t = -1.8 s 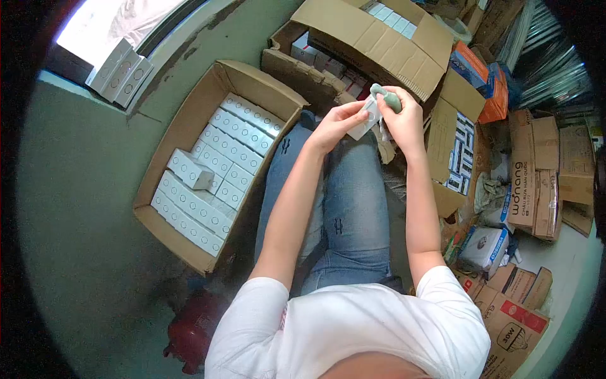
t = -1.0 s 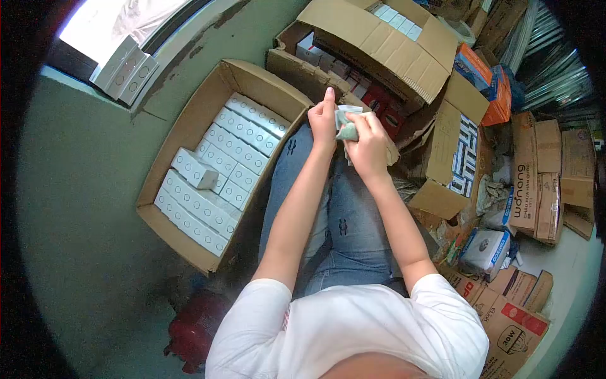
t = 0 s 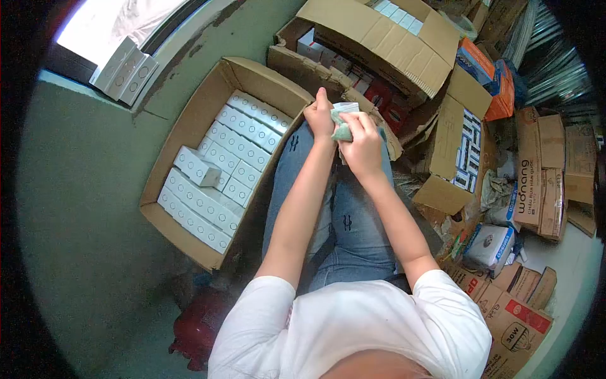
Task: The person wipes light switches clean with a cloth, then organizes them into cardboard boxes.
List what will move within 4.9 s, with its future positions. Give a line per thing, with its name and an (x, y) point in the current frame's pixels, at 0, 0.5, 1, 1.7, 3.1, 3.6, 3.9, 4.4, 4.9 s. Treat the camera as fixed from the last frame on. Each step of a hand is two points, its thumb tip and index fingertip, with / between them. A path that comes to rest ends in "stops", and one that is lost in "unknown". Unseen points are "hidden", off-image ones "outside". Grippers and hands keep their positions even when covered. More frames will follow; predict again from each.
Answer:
green cleaning cloth: (341, 129) (354, 124) (359, 123) (377, 106) (371, 119) (352, 133) (371, 122) (343, 134) (372, 132)
white plastic switch box: (346, 112) (348, 114) (350, 115) (352, 117) (350, 108) (357, 109) (358, 109) (359, 111) (360, 115)
left hand: (321, 87)/(328, 109) (325, 90)/(335, 111) (328, 90)/(335, 113) (323, 83)/(339, 110) (310, 85)/(330, 116) (324, 89)/(326, 110) (330, 90)/(333, 113) (322, 86)/(332, 115) (327, 88)/(337, 121)
right hand: (341, 134)/(344, 115) (349, 127)/(354, 111) (357, 127)/(360, 109) (371, 103)/(376, 97) (365, 117)/(372, 98) (351, 136)/(350, 114) (368, 120)/(371, 102) (344, 137)/(344, 116) (369, 134)/(368, 116)

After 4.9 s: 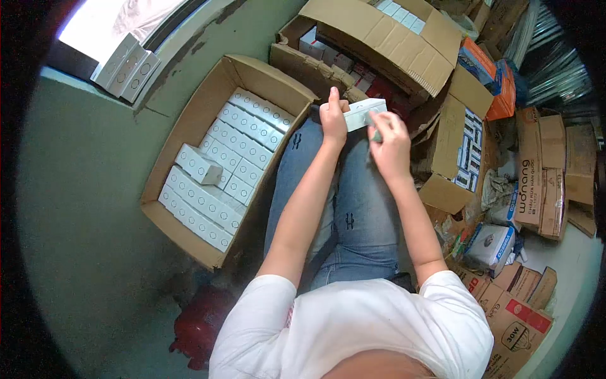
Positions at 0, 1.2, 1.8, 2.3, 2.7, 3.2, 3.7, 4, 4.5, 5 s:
green cleaning cloth: (375, 131) (404, 100) (383, 101) (380, 117) (386, 129) (384, 115) (364, 128) (363, 128) stops
white plastic switch box: (364, 114) (380, 111) (367, 104) (355, 103) (362, 99) (349, 98) (364, 108) (362, 106) (363, 108) (348, 103)
left hand: (330, 86)/(340, 119) (382, 111)/(384, 95) (352, 93)/(357, 107) (354, 91)/(354, 108) (363, 95)/(340, 75) (311, 79)/(342, 70) (350, 92)/(364, 91) (346, 91)/(356, 93) (351, 94)/(354, 93) (322, 88)/(337, 82)
right hand: (372, 132)/(372, 115) (398, 104)/(405, 91) (384, 106)/(384, 92) (378, 106)/(384, 100) (381, 112)/(378, 110) (386, 114)/(384, 94) (367, 129)/(360, 123) (365, 131)/(359, 122) (359, 132)/(358, 121) (351, 133)/(365, 120)

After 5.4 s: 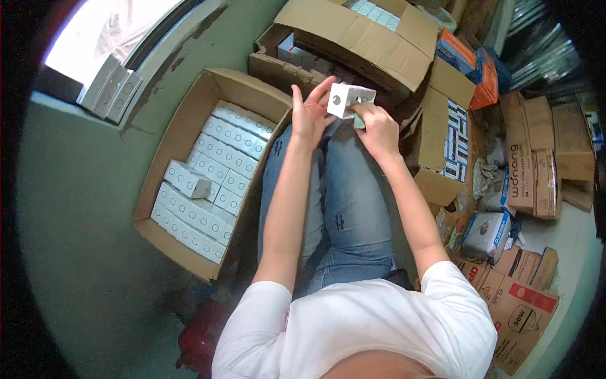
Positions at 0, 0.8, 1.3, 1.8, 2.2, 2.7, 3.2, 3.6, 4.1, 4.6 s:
green cleaning cloth: (359, 120) (337, 125) (339, 127) (346, 127) (364, 111) (349, 118) (365, 127) (361, 118) (358, 112) (363, 121)
white plastic switch box: (350, 100) (346, 102) (346, 106) (349, 108) (346, 108) (352, 104) (360, 111) (351, 102) (344, 105) (353, 100)
left hand: (294, 84)/(333, 79) (328, 98)/(338, 91) (325, 100)/(336, 93) (325, 100)/(339, 94) (324, 100)/(336, 93) (332, 104)/(334, 90) (349, 110)/(358, 100) (336, 102)/(340, 88) (327, 105)/(330, 86) (314, 86)/(332, 83)
right hand: (358, 124)/(356, 110) (345, 133)/(342, 109) (342, 134)/(343, 117) (345, 121)/(352, 123) (362, 113)/(372, 106) (347, 115)/(354, 100) (367, 115)/(361, 102) (368, 113)/(368, 104) (351, 114)/(359, 98) (368, 122)/(356, 101)

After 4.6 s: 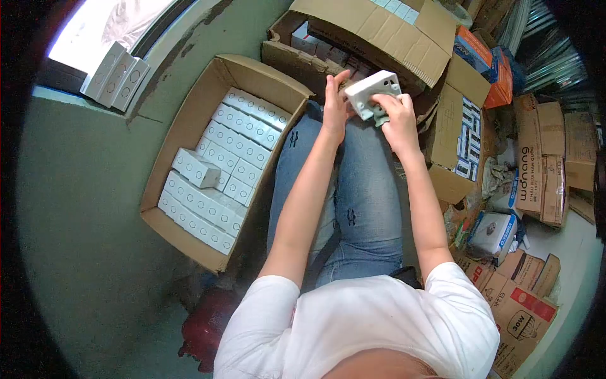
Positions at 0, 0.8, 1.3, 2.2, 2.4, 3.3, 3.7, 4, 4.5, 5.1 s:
green cleaning cloth: (381, 116) (368, 129) (368, 134) (374, 107) (380, 110) (376, 103) (369, 109) (374, 104) (394, 110) (354, 120)
white plastic switch box: (372, 94) (368, 99) (368, 97) (95, 18) (86, 35) (90, 67) stops
white plastic switch box: (196, 168) (196, 168) (196, 168) (196, 168) (196, 168) (199, 170) (195, 169) (258, 98) (348, 82) (353, 86)
left hand: (332, 76)/(350, 74) (357, 100)/(360, 95) (353, 98)/(356, 91) unknown
right hand: (386, 116)/(375, 95) (372, 131)/(364, 115) (370, 135)/(360, 122) (384, 99)/(369, 85) (394, 101)/(378, 91) (396, 93)/(370, 86) (373, 101)/(361, 95) (373, 101)/(371, 93) (393, 115)/(396, 91) (365, 126)/(345, 104)

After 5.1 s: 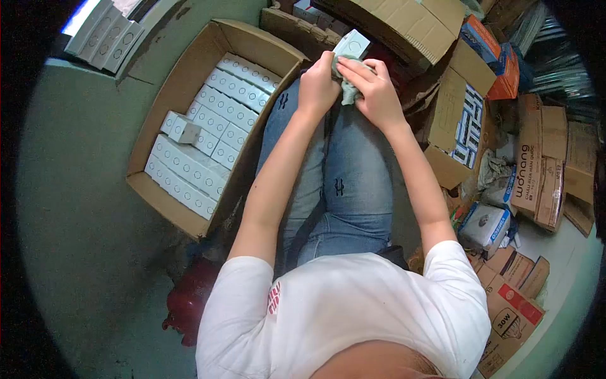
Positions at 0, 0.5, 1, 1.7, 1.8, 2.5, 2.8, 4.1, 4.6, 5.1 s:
green cleaning cloth: (347, 83) (369, 62) (371, 57) (350, 76) (368, 61) (345, 72) (352, 67) (349, 77) (346, 85) (357, 71)
white plastic switch box: (349, 51) (352, 55) (353, 57) (348, 51) (350, 55) (339, 45) (342, 50) (338, 65) stops
left hand: (343, 75)/(333, 59) (345, 80)/(339, 62) (350, 81)/(340, 61) (343, 75)/(332, 58) (347, 79)/(337, 61) (335, 70)/(326, 56) (344, 73)/(330, 57) (345, 75)/(329, 49) (343, 75)/(327, 46) (343, 73)/(333, 42)
right hand: (359, 90)/(339, 66) (378, 69)/(363, 44) (379, 69)/(366, 40) (360, 83)/(340, 65) (372, 71)/(359, 45) (355, 80)/(330, 59) (361, 75)/(338, 51) (360, 93)/(339, 60) (355, 96)/(332, 68) (364, 81)/(344, 52)

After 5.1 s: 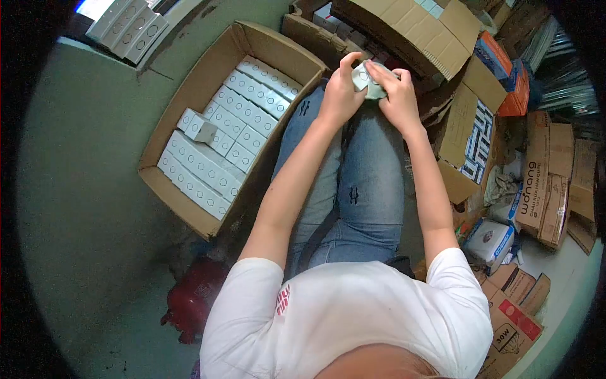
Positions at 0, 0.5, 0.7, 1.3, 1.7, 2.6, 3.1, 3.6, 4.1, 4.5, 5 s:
green cleaning cloth: (377, 83) (373, 83) (373, 80) (407, 84) (392, 77) (374, 84) (378, 70) (383, 62) (381, 70) (384, 66) (371, 85)
white plastic switch box: (364, 77) (361, 76) (369, 76) (386, 71) (375, 79) (366, 62) (364, 64) (360, 61) (360, 62) (365, 68) (360, 62)
left hand: (363, 85)/(357, 54) (366, 87)/(354, 54) (369, 94)/(367, 58) (374, 87)/(362, 53) (374, 99)/(367, 74) (370, 88)/(359, 63) (368, 88)/(363, 65) (368, 84)/(356, 56) (366, 87)/(360, 60) (370, 92)/(366, 68) (369, 88)/(362, 67)
right hand: (383, 94)/(366, 65) (373, 91)/(362, 64) (358, 85)/(374, 59) (409, 63)/(400, 58) (393, 84)/(387, 58) (380, 93)/(364, 63) (386, 81)/(373, 51) (388, 73)/(372, 39) (383, 81)/(365, 51) (388, 78)/(371, 47) (379, 98)/(354, 68)

